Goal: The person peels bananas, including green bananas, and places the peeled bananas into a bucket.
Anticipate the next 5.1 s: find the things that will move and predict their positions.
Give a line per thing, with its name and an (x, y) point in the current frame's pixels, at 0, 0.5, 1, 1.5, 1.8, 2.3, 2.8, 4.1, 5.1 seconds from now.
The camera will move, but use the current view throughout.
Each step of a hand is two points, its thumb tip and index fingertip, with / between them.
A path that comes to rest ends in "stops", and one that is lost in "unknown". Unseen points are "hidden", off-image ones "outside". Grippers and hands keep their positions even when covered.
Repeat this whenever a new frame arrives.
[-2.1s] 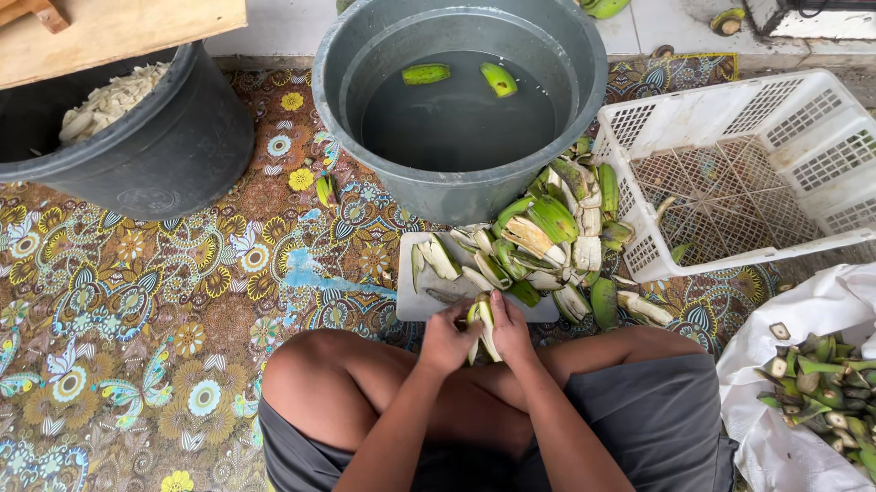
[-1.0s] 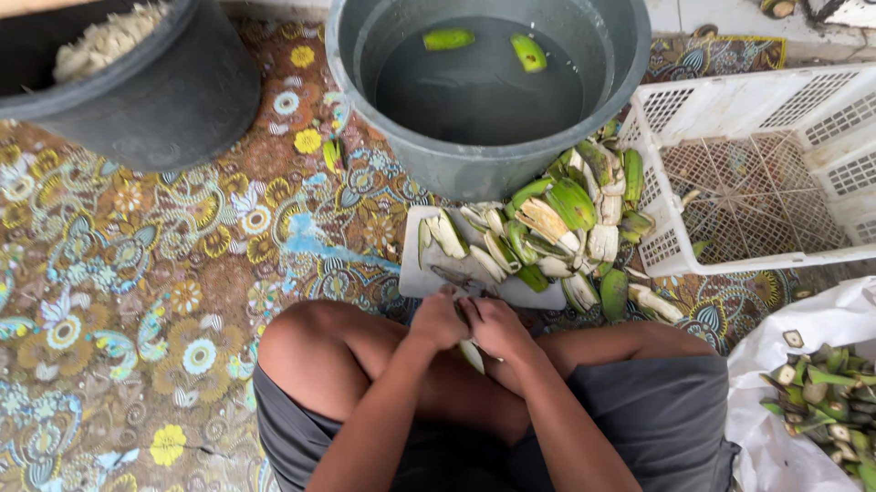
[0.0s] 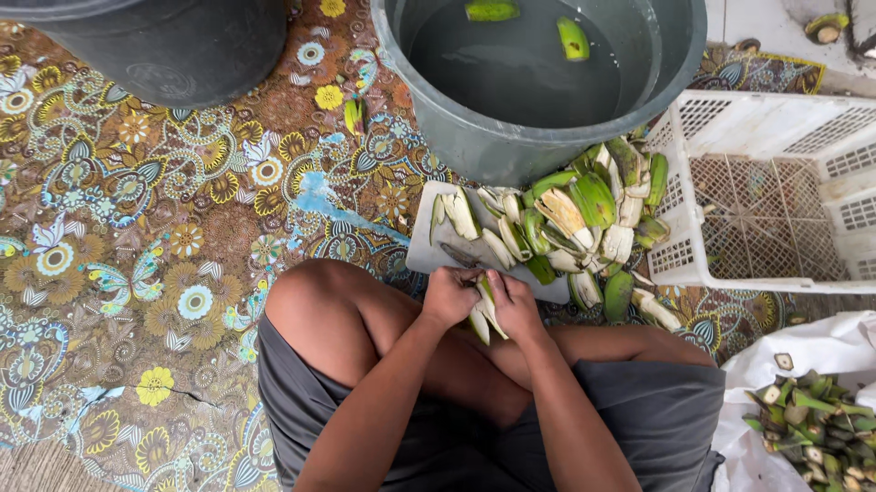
banana being peeled: (486, 303) (506, 282) (508, 278) (504, 279) (503, 286) (500, 282) (483, 291) (501, 274) (540, 250)
whole green banana peel: (482, 316) (496, 277) (494, 273) (502, 275) (501, 278) (495, 276) (480, 311) (487, 309) (502, 244)
left hand: (476, 287)/(483, 268) (498, 287)/(490, 280) (490, 285)/(484, 286) (493, 299)/(488, 282) (488, 292)/(487, 279) (484, 296)/(476, 275) (480, 286)/(479, 268) (506, 296)/(494, 264) (506, 273)/(469, 280)
right hand: (494, 271)/(485, 287) (523, 260)/(517, 260) (525, 253)/(501, 252) (536, 254)/(517, 261) (536, 254)/(515, 253) (533, 250)/(523, 248) (485, 259)/(479, 264) (529, 240)/(515, 286) (575, 232)/(551, 246)

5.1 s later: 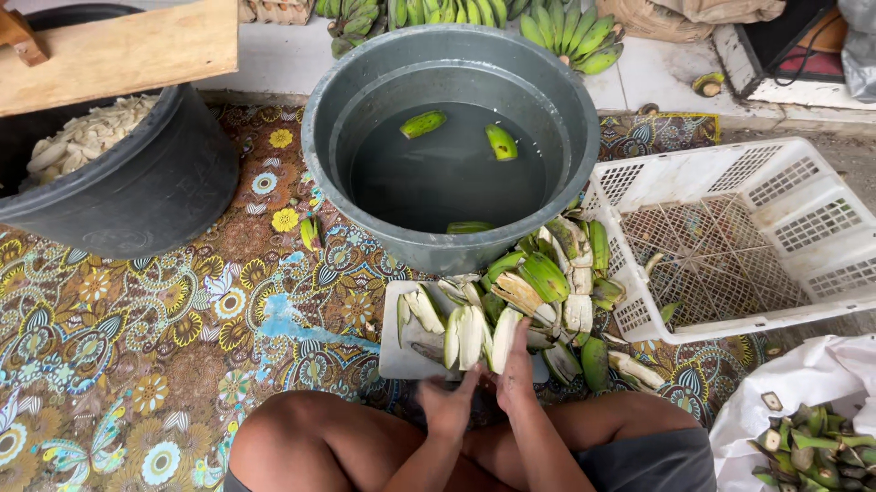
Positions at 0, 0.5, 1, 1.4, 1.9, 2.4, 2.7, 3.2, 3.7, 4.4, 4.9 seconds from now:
banana being peeled: (505, 339) (507, 338) (509, 341) (492, 347) (479, 350) (484, 350) (469, 358) (496, 348) (485, 354) (500, 363) (548, 363)
whole green banana peel: (468, 338) (468, 336) (483, 320) (476, 332) (448, 339) (457, 335) (449, 339) (462, 350) (440, 352) (475, 355) (451, 307)
left hand: (478, 367)/(444, 378) (490, 371)/(493, 363) (491, 355)/(485, 377) (478, 350)/(480, 372) (462, 351)/(455, 359) (468, 357)/(455, 355) (450, 351)/(435, 347) (486, 375)/(487, 375) (472, 370)/(469, 372) (483, 368)/(487, 362) (475, 317)/(480, 344)
right hand: (530, 319)/(516, 329) (497, 329)/(495, 329) (519, 326)/(517, 322) (493, 335)/(490, 317) (477, 339)/(474, 329) (475, 341)/(477, 346) (473, 343)/(467, 342) (493, 330)/(494, 337) (501, 328)/(476, 342) (527, 333)/(500, 343) (565, 315)/(528, 342)

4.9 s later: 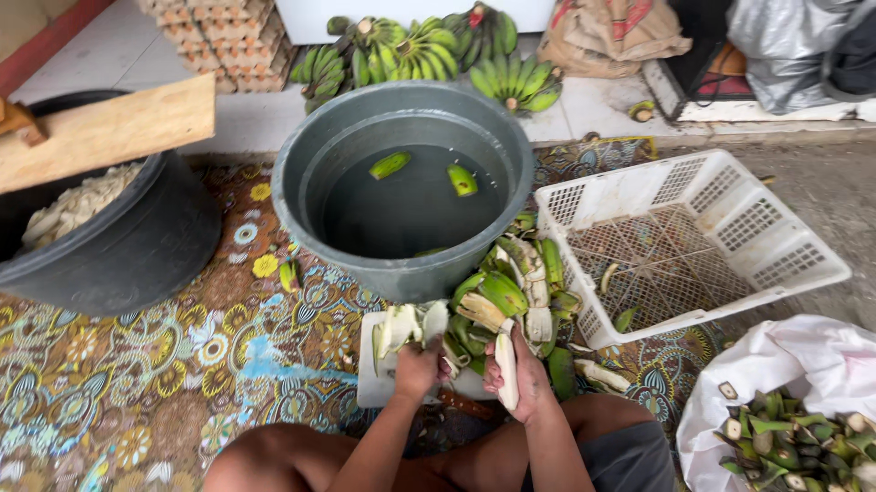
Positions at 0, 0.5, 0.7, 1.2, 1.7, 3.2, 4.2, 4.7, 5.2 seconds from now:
banana being peeled: (506, 369) (515, 362) (506, 369) (497, 354) (517, 357) (461, 331) (466, 346) (230, 308) hidden
whole green banana peel: (413, 327) (443, 322) stops
left hand: (440, 336)/(446, 361) (523, 327)/(504, 343) (511, 338)/(493, 353) (488, 334)/(488, 349) (462, 283)/(461, 291) (438, 311)/(447, 301) (461, 342)/(462, 355) (215, 301)/(239, 308) (206, 225)/(213, 230)
right hand: (517, 323)/(486, 352) (533, 320)/(500, 344) (525, 327)/(500, 347) (516, 331)/(503, 363) (551, 333)/(516, 337) (465, 366)/(476, 327) (461, 368)/(478, 335) unknown

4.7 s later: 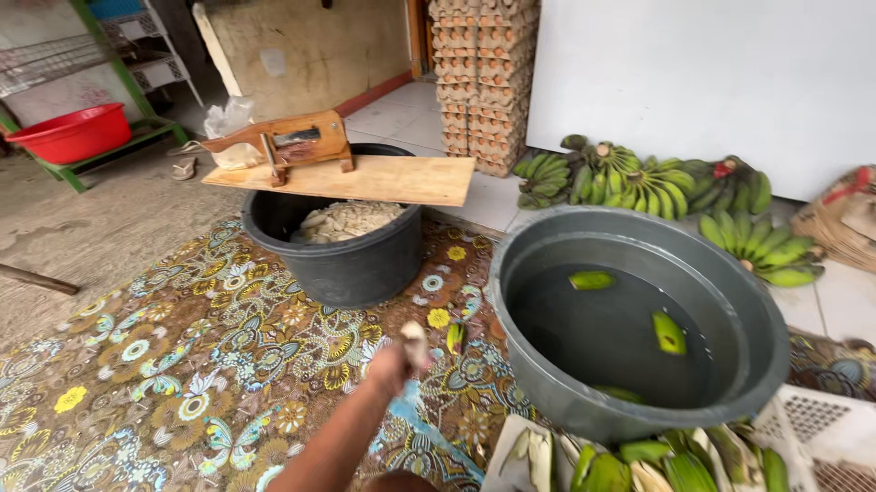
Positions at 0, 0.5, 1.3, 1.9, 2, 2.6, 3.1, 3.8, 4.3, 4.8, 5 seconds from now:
green banana with cut ends: (619, 394) (619, 394) (619, 394) (620, 353) (620, 347) (647, 314) (668, 298) (521, 370) (489, 374) (500, 380) (508, 383)
strips of banana peel: (534, 455) (534, 455) (534, 455) (534, 455) (534, 455) (534, 455) (534, 455) (534, 455) (540, 445) (612, 488) (752, 457)
left hand: (410, 335)/(420, 348) (428, 271)/(431, 276) (541, 306)/(536, 309) (550, 313)/(549, 310) (566, 330)/(566, 320) (582, 388)/(577, 386) (620, 309)/(606, 293) (526, 381)/(509, 355) (495, 374)/(481, 370) (505, 384)/(492, 373) (511, 391)/(494, 372)

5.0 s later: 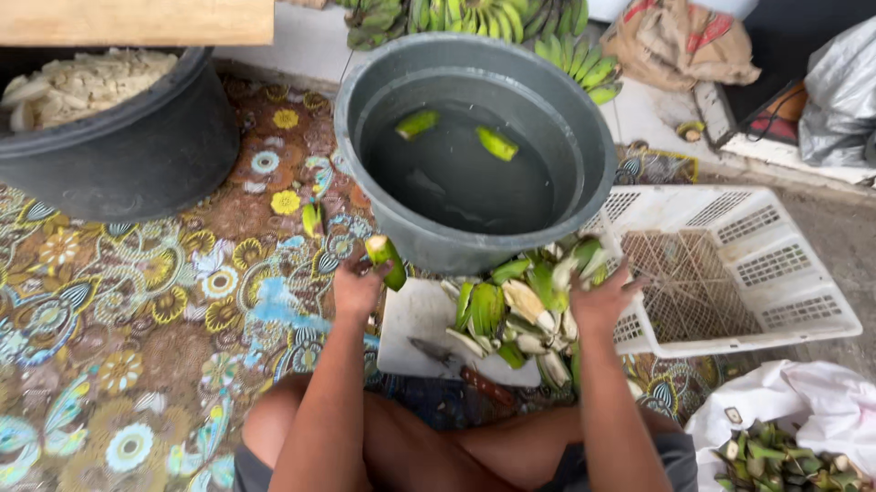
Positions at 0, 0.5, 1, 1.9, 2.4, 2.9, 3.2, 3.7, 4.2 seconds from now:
green banana with cut ends: (386, 261) (398, 279) (405, 292) (407, 318) (410, 321) (439, 355) (471, 331) (455, 345) (412, 319)
knife with brown handle: (463, 369) (455, 365) (472, 350) (460, 352) (465, 343) (494, 310) (539, 305) (474, 303) (477, 358)
left hand: (390, 267)/(368, 253) (395, 286)/(387, 253) (406, 301)/(396, 272) (400, 327)/(401, 298) (405, 325)/(407, 304) (462, 341)/(458, 328) (460, 342)/(467, 310) (453, 346)/(459, 315) (408, 321)/(403, 297)
right hand: (572, 277)/(605, 270) (467, 384)/(473, 367) (471, 367)/(479, 359) (468, 365)/(454, 377) (467, 366)/(473, 364) (471, 342)/(473, 331) (500, 336)/(503, 318) (457, 346)/(470, 329) (472, 372)/(475, 370)

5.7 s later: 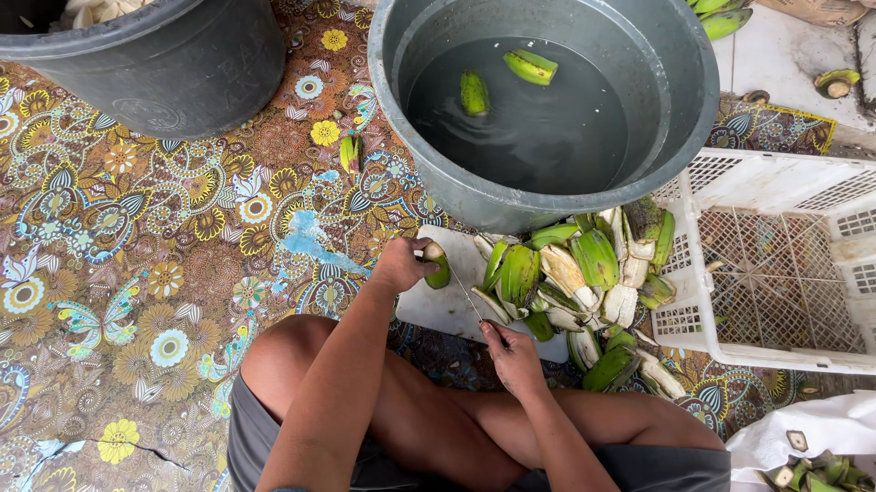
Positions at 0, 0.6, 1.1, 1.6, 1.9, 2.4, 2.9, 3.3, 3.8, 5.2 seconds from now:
right hand: (485, 327)/(480, 330) (487, 326)/(480, 332) (488, 327)/(483, 328) (487, 328)/(482, 331) (488, 333)/(482, 336) (487, 339)/(481, 350) (483, 341)/(487, 370) (486, 329)/(487, 325) stops

